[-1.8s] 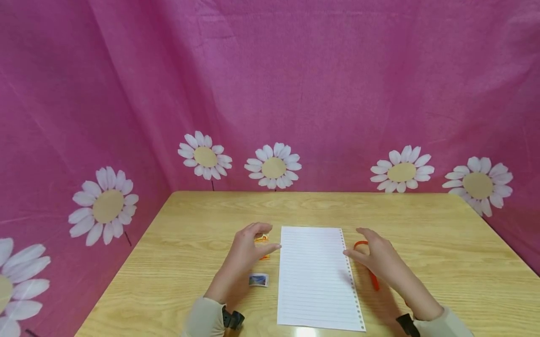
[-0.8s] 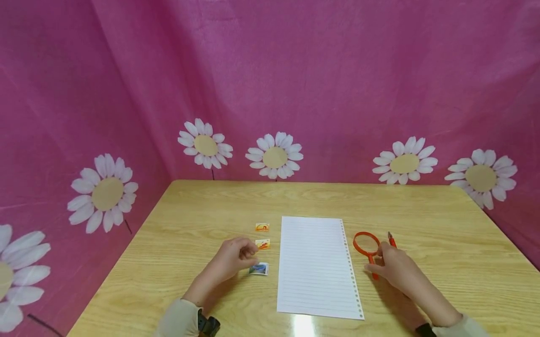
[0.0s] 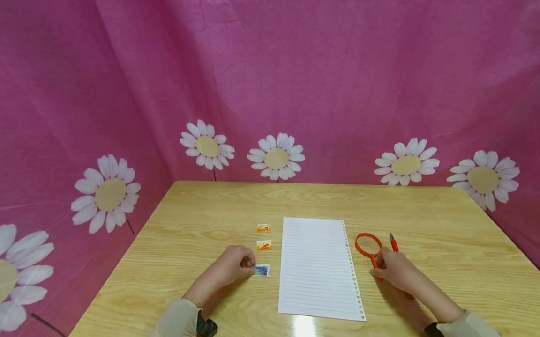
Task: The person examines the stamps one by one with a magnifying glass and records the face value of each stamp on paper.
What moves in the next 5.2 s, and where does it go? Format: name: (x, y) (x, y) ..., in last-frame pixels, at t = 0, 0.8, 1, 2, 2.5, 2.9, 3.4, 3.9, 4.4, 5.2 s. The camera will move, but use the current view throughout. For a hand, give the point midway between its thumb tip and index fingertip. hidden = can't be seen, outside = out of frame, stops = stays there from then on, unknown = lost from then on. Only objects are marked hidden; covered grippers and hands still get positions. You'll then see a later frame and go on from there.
red magnifying glass: (370, 249) (370, 249) (372, 249) (371, 250) (368, 250) (366, 253) (365, 254) (358, 257) (347, 259) (335, 259)
right hand: (373, 264) (377, 261) (380, 260) (384, 263) (382, 264) (382, 263) (380, 262) (374, 264) (366, 265) (353, 265)

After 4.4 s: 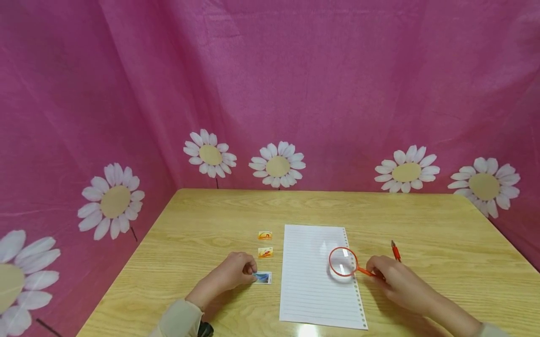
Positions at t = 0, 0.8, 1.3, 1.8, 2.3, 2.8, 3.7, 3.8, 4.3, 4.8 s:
red magnifying glass: (348, 264) (335, 265) (327, 266) (319, 267) (309, 270) (300, 270) (288, 273) (287, 273) (281, 274) (277, 276)
right hand: (367, 271) (354, 271) (348, 269) (341, 269) (330, 271) (321, 270) (310, 272) (308, 272) (303, 273) (300, 273)

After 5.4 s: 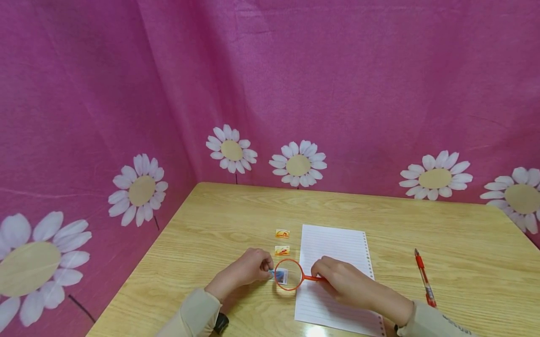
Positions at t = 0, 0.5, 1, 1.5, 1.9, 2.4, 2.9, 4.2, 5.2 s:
red magnifying glass: (294, 276) (294, 276) (296, 275) (300, 275) (307, 274) (315, 274) (324, 274) (353, 272) (382, 271)
right hand: (317, 274) (316, 275) (318, 274) (323, 274) (329, 274) (337, 275) (345, 275) (375, 278) (405, 281)

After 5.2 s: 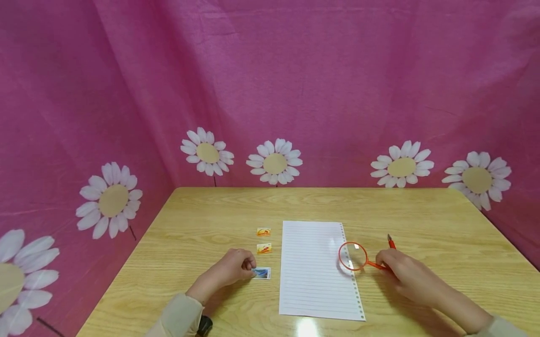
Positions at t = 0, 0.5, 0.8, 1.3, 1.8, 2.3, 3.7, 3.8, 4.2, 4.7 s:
red magnifying glass: (358, 258) (365, 252) (368, 248) (373, 244) (373, 246) (371, 245) (368, 250) stops
left hand: (259, 268) (259, 268) (259, 268) (259, 268) (259, 267) (259, 267) (264, 262) (267, 265) (278, 279) (283, 294)
right hand: (378, 265) (384, 262) (383, 261) (384, 256) (382, 256) (379, 257) (372, 257) (373, 256) (376, 247) (384, 243)

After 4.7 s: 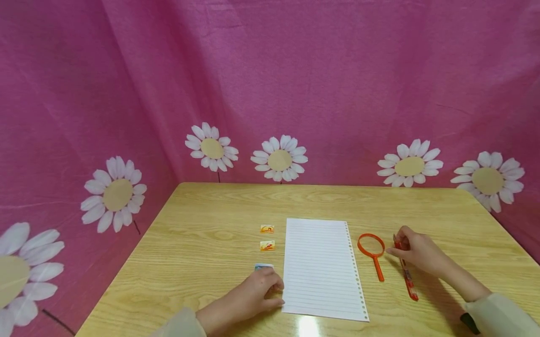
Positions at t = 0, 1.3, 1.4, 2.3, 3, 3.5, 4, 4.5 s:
red pen: (405, 268) (408, 269) (410, 269) (402, 267) (407, 236) (410, 264) (387, 263) (355, 255)
right hand: (389, 244) (391, 236) (392, 238) (401, 242) (385, 240) (381, 249) (370, 252) (352, 249)

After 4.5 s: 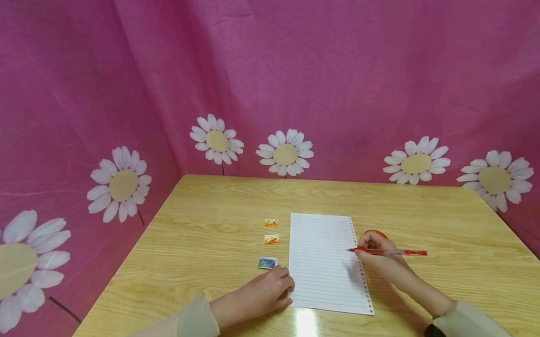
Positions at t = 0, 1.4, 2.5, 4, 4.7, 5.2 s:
red pen: (387, 252) (330, 241) stops
right hand: (357, 246) (312, 243) stops

